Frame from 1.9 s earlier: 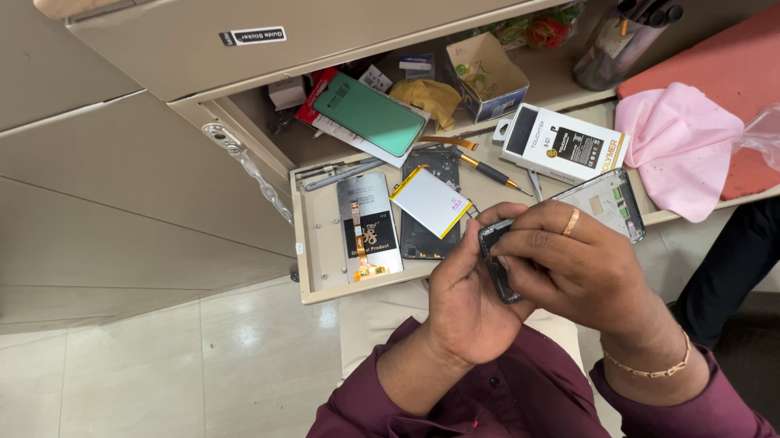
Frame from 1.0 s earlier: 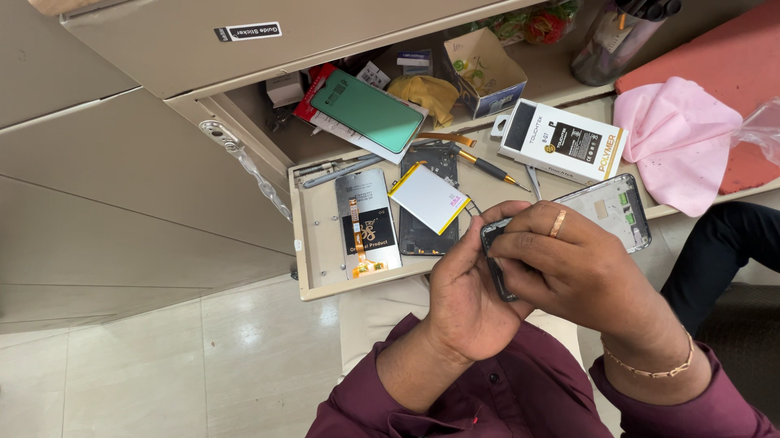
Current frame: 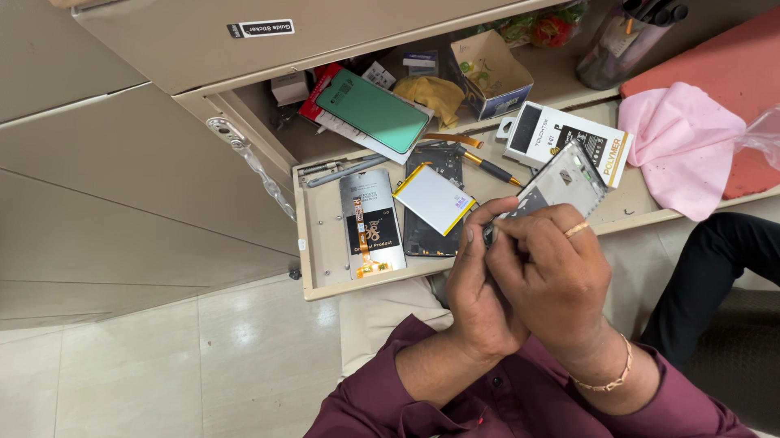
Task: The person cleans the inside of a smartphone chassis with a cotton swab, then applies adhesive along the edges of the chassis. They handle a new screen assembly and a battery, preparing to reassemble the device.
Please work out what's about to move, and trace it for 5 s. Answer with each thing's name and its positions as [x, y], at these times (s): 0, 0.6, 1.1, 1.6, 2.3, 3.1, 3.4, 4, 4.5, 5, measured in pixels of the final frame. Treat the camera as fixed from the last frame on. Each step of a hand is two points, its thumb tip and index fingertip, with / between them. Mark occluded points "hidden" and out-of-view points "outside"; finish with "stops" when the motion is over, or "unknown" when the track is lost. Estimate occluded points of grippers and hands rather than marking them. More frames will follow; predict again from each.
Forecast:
smartphone chassis: [551, 201] [603, 272] [550, 205] [552, 200] [560, 200] [566, 217] [557, 205] [548, 199] [563, 218] [631, 303]
left hand: [464, 227]/[510, 201] [446, 253]/[533, 239] [442, 239]/[503, 210] [446, 234]/[509, 207] [456, 235]/[514, 217] [462, 229]/[511, 216] [455, 230]/[512, 215] [450, 239]/[502, 219] [457, 227]/[507, 230] [452, 256]/[554, 267]
right hand: [498, 229]/[506, 222] [748, 261]/[741, 252] [512, 262]/[524, 235] [499, 253]/[507, 235] [496, 263]/[501, 246] [517, 259]/[511, 251] [509, 247]/[515, 233] [489, 258]/[493, 247] [534, 278]/[504, 266] [648, 274]/[676, 252]

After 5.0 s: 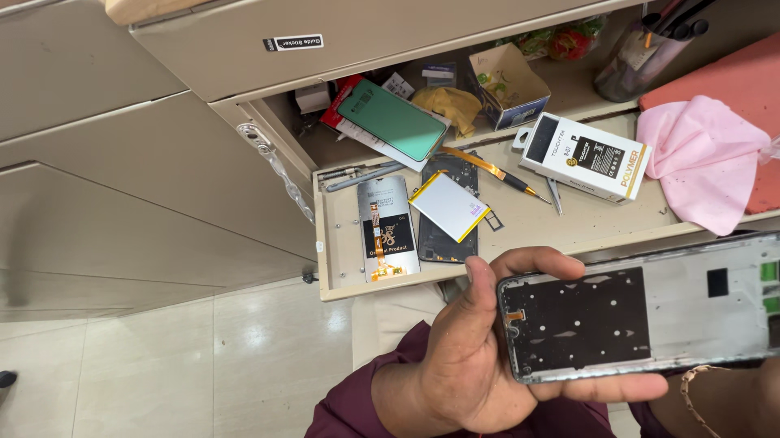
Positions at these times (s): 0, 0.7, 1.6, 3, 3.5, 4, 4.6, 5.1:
smartphone chassis: [646, 310] [625, 290] [630, 284] [597, 254] [600, 249] [604, 260] [590, 264] [591, 269]
left hand: [471, 260]/[570, 274] [460, 231]/[555, 232] [470, 229]/[568, 230] [484, 219]/[543, 238] [490, 210]/[549, 232] [495, 217]/[554, 240] [479, 211]/[536, 232] [474, 214]/[538, 244]
right hand: [663, 286]/[691, 264] [647, 295]/[671, 277] [649, 286]/[676, 269] [548, 341]/[534, 311] [542, 329]/[527, 299] [543, 334]/[525, 302] [529, 322]/[519, 298] [596, 332]/[571, 293]

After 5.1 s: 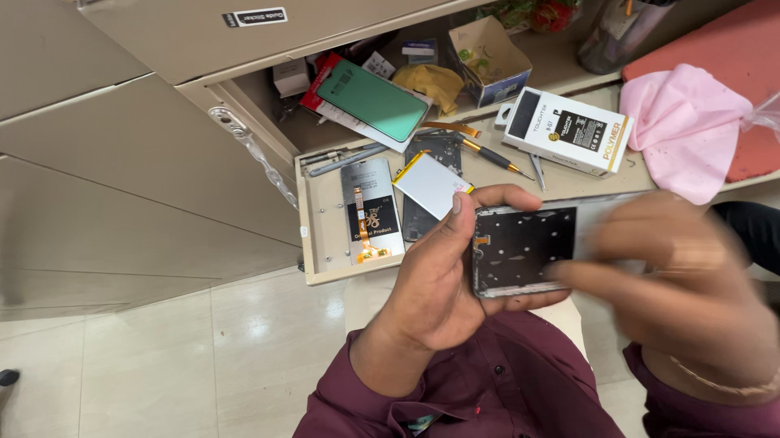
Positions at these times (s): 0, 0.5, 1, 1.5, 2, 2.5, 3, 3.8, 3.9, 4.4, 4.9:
smartphone chassis: [573, 243] [597, 264] [557, 216] [518, 220] [405, 217] [400, 253] [393, 294] [402, 284] [405, 281] [407, 281] [418, 253]
white adhesive tube: hidden hidden hidden hidden hidden hidden hidden [478, 36] [475, 34] [462, 138] [416, 167]
left hand: [454, 191]/[520, 220] [438, 215]/[539, 214] [489, 224]/[498, 190] [488, 257]/[476, 155] [318, 203]/[363, 146] [504, 432]/[533, 241] [358, 221]/[415, 193] [359, 212]/[416, 194] [364, 208]/[416, 195] [389, 213]/[404, 206] [403, 186]/[411, 156]
right hand: [580, 306]/[553, 268] [659, 249]/[649, 230] [647, 207]/[643, 200] [590, 204]/[582, 197] [520, 191]/[507, 181] [533, 154]/[528, 142] [396, 51]/[393, 27] [491, 26]/outside outside [466, 123]/[472, 111] [415, 175]/[426, 150]

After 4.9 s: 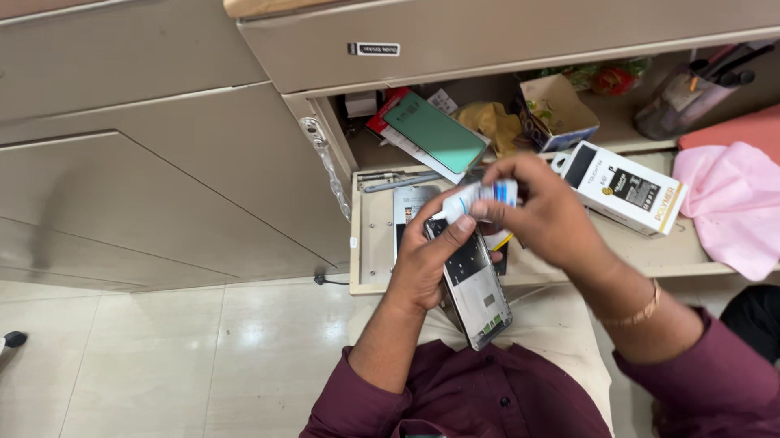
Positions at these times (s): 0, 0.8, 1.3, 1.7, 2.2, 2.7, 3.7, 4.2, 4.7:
smartphone chassis: [469, 280] [472, 218] [479, 225] [486, 224] [492, 233] [493, 242] [485, 246] [475, 249] [456, 218]
white adhesive tube: [478, 200] [512, 146] [509, 154] [520, 158] [518, 157] [513, 156] [506, 160] [553, 148] [565, 143]
left hand: [467, 216]/[473, 189] [507, 159]/[503, 146] [491, 157]/[496, 160] [501, 168]/[499, 164] [496, 167]/[494, 171] [507, 179]/[510, 169] [514, 191]/[507, 181] [500, 173]/[508, 181] [503, 157]/[503, 146]
right hand: [478, 206]/[489, 185] [530, 161]/[537, 150] [511, 187]/[512, 164] [512, 188]/[510, 170] [507, 196]/[511, 168] [523, 182]/[540, 150] [518, 188]/[519, 176] [572, 153]/[536, 137] [595, 150]/[557, 143]

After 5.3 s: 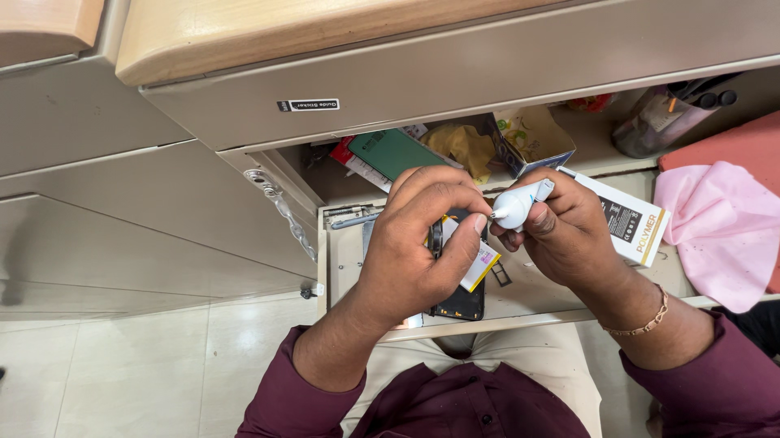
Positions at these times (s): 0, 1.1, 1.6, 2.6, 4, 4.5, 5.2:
smartphone chassis: [435, 241] [432, 241] [436, 240] [417, 273] [417, 257] [410, 256] [422, 251]
white adhesive tube: [519, 203] [511, 212] [508, 214] [523, 201] [576, 153] [504, 154] [539, 149]
left hand: [477, 225]/[479, 212] [462, 232]/[466, 219] [459, 234]/[461, 221] [419, 202]/[426, 212] [419, 167]/[436, 161] [393, 143]/[432, 157] [382, 140]/[446, 157]
right hand: [546, 210]/[512, 206] [526, 204]/[515, 220] [523, 206]/[510, 222] [547, 190]/[522, 206] [571, 174]/[581, 147] [509, 168]/[507, 149] [553, 145]/[536, 156]

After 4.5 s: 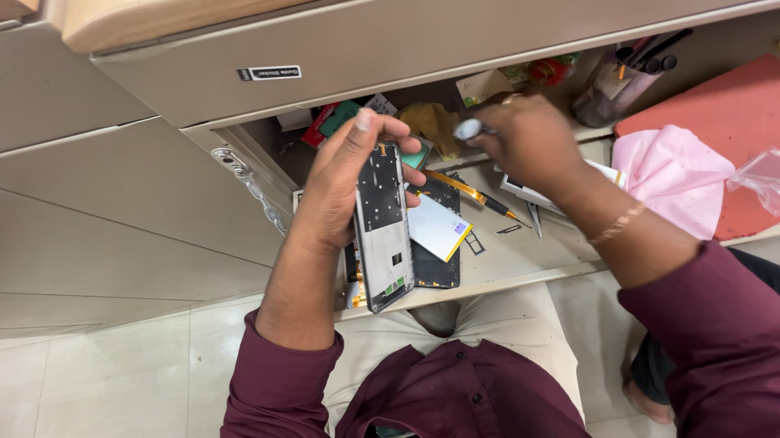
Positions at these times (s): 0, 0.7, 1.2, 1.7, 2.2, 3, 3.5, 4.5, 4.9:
smartphone chassis: [384, 226] [396, 221] [411, 270] [388, 254] [396, 261] [423, 256] [478, 251] [497, 252] [492, 252]
white adhesive tube: [473, 129] [504, 119] [510, 191] [458, 139] [475, 138] [485, 189] [498, 267] [497, 273] [493, 272]
left hand: [358, 113]/[400, 130] [347, 110]/[414, 130] [351, 164]/[428, 172] [323, 166]/[387, 168] [344, 173]/[399, 178] [363, 195]/[413, 157] [399, 238]/[440, 175] [406, 252]/[450, 204] [404, 252]/[448, 204]
right hand: [479, 143]/[476, 124] [517, 114]/[502, 127] [537, 186]/[503, 190] [450, 150]/[469, 143] [485, 130]/[495, 149] [495, 208]/[488, 172] [500, 269]/[509, 246] [480, 267]/[504, 253] [477, 267]/[501, 253]

